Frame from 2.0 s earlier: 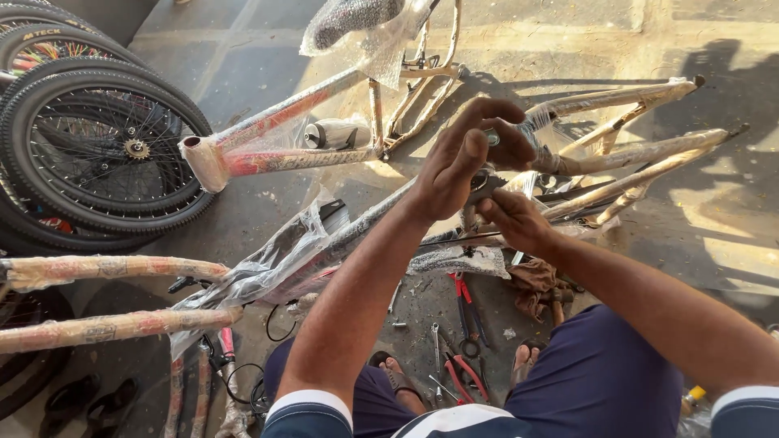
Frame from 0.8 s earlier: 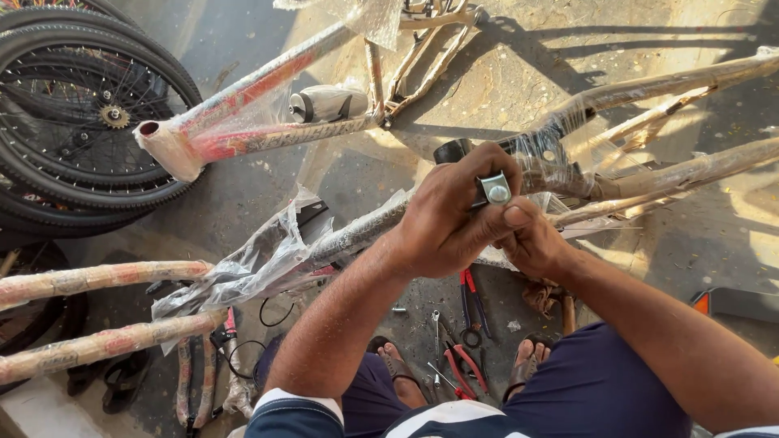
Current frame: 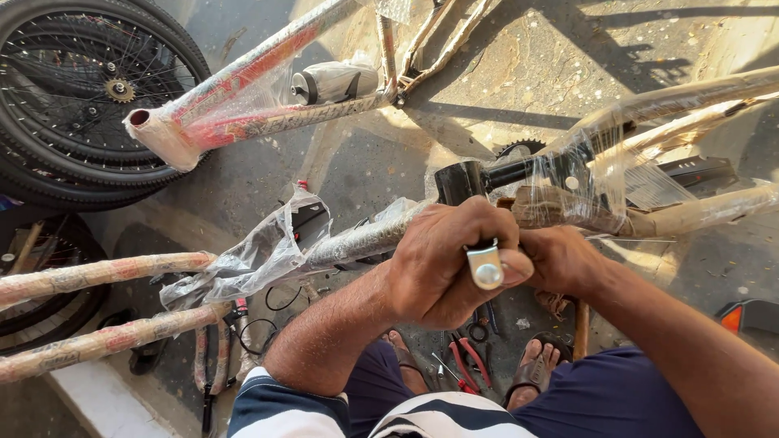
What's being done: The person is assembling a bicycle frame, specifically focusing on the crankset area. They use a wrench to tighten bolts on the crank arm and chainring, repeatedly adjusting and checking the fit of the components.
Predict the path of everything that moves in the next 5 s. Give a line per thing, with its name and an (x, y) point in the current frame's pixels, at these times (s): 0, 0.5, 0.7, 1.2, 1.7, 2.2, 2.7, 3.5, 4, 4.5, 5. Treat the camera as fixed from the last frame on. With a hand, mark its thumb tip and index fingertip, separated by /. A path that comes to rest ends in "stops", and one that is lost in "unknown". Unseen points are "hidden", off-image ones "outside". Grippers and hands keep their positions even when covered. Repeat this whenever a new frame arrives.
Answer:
large open-ended steel wrench: hidden (522, 214) (518, 219) (475, 312) (455, 340) stops
brown rag: (553, 303) (553, 303) (553, 303) (553, 303) (553, 303) (553, 303) (553, 303) (566, 285) (476, 326) (450, 327) (477, 334)
dark crank arm with silver tip: (484, 268) (449, 227) (469, 228) (500, 171) (474, 196) (491, 199) hidden hidden hidden hidden hidden
left hand: (521, 271)/(507, 254) (489, 250)/(485, 225) (489, 288)/(475, 204) (451, 205)/(401, 163) (459, 210)/(404, 158) (442, 215)/(399, 172) (448, 279)/(405, 240) (465, 293)/(473, 278) (468, 348)/(464, 307) (446, 286)/(458, 285) (450, 258)/(444, 250)
right hand: (505, 273)/(507, 250) (512, 231)/(519, 224) (514, 229)/(531, 240) (459, 293)/(468, 284) (466, 206)/(402, 223) (458, 230)/(445, 207) (521, 256)/(523, 243) (574, 244)/(584, 247) (519, 298)/(489, 288) (443, 348)/(430, 324) (494, 337)/(498, 325)

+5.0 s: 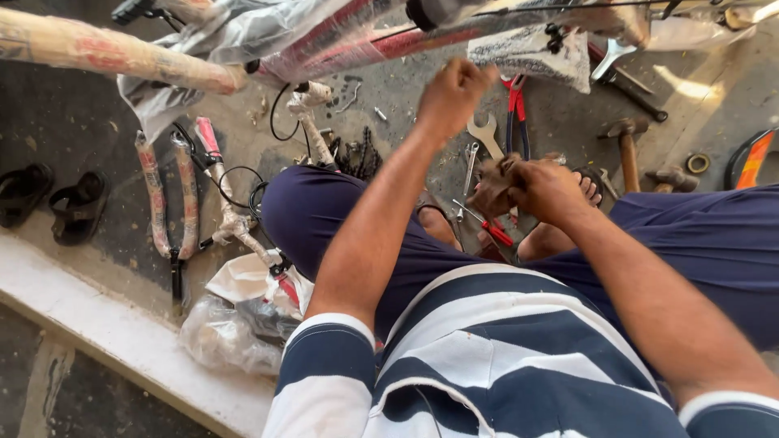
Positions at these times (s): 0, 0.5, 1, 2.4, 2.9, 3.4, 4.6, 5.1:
large open-ended steel wrench: (491, 146) (491, 146) (491, 146) (491, 146) (493, 145) (488, 152) outside (653, 111)
brown rag: (497, 189) (498, 199) (498, 199) (498, 199) (498, 199) (498, 199) (477, 214) (595, 84)
left hand: (495, 79)/(475, 84) (526, 84)/(514, 73) outside unknown
right hand: (510, 194)/(515, 182) (509, 156)/(512, 133) outside (531, 117)/(542, 109) (492, 171)/(496, 163) (477, 142)/(475, 148) (668, 97)/(646, 109) (557, 127)/(544, 125)

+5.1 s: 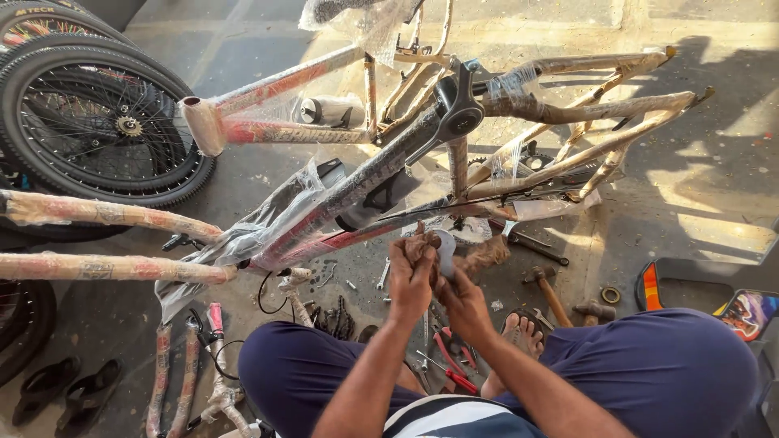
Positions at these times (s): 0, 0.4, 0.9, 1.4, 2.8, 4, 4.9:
large open-ended steel wrench: (446, 268) (443, 274) (444, 278) (480, 188) (465, 171) (453, 180) (449, 188)
brown rag: (444, 253) (421, 279) (415, 273) (434, 302) stops
left hand: (427, 251)/(417, 244) (429, 241)/(422, 230) (397, 239)/(395, 229) (420, 197)/(403, 181) (458, 164)/(421, 116) (450, 212)/(449, 228) (453, 217)/(455, 233)
right hand: (441, 278)/(438, 278) (440, 280)/(448, 286) (439, 281)/(444, 277) (484, 180)/(473, 196) (457, 170)/(438, 180) (478, 163)/(467, 160) (454, 177)/(453, 166)

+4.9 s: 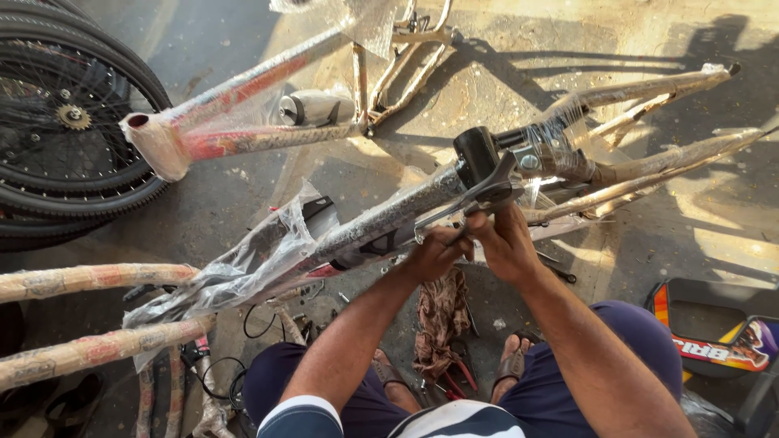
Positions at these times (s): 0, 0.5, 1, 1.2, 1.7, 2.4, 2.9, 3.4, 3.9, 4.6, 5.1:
large open-ended steel wrench: (469, 219) (468, 209) (465, 213) (463, 215) (458, 217) (476, 217) (480, 290) (404, 169) (442, 144) (437, 194) (425, 188)
dark crank arm with silver tip: (493, 190) (493, 190) (493, 190) (493, 190) (493, 190) (493, 190) (493, 190) (503, 164) (512, 170) (502, 183) (489, 177)
left hand: (468, 240)/(468, 252) (463, 239)/(462, 259) (463, 231)/(467, 224) (461, 239)/(452, 202) (455, 241)/(453, 201) (492, 233)/(484, 212) (441, 332)/(440, 320) (379, 158)/(372, 152) (378, 121)/(383, 121) (399, 97)/(351, 134) (373, 95)/(338, 110)
right hand: (478, 213)/(474, 190) (494, 203)/(468, 208) (492, 203)/(463, 211) (489, 204)/(461, 212) (487, 203)/(459, 208) (497, 208)/(474, 214) (507, 338)/(455, 298) (542, 177)/(559, 136) (519, 187)/(553, 147) (518, 194)/(564, 139) (503, 170)/(515, 131)

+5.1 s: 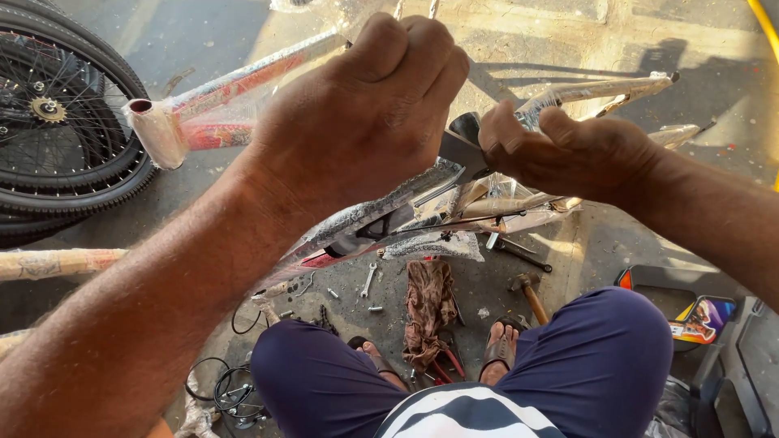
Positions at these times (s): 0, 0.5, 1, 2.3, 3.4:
large open-ended steel wrench: (448, 148) (447, 151) (443, 154) (394, 189) (417, 323)
dark crank arm with silver tip: (484, 161) (485, 162) (478, 169) (475, 179) hidden
left hand: (411, 73)/(384, 83) (390, 86)/(373, 90) (372, 105)/(368, 95) (384, 166)/(343, 180) (371, 306)/(362, 291)
right hand: (495, 156)/(507, 121) (496, 154)/(510, 131) (493, 154)/(508, 137) (488, 174)/(496, 143) (427, 350)/(431, 331)

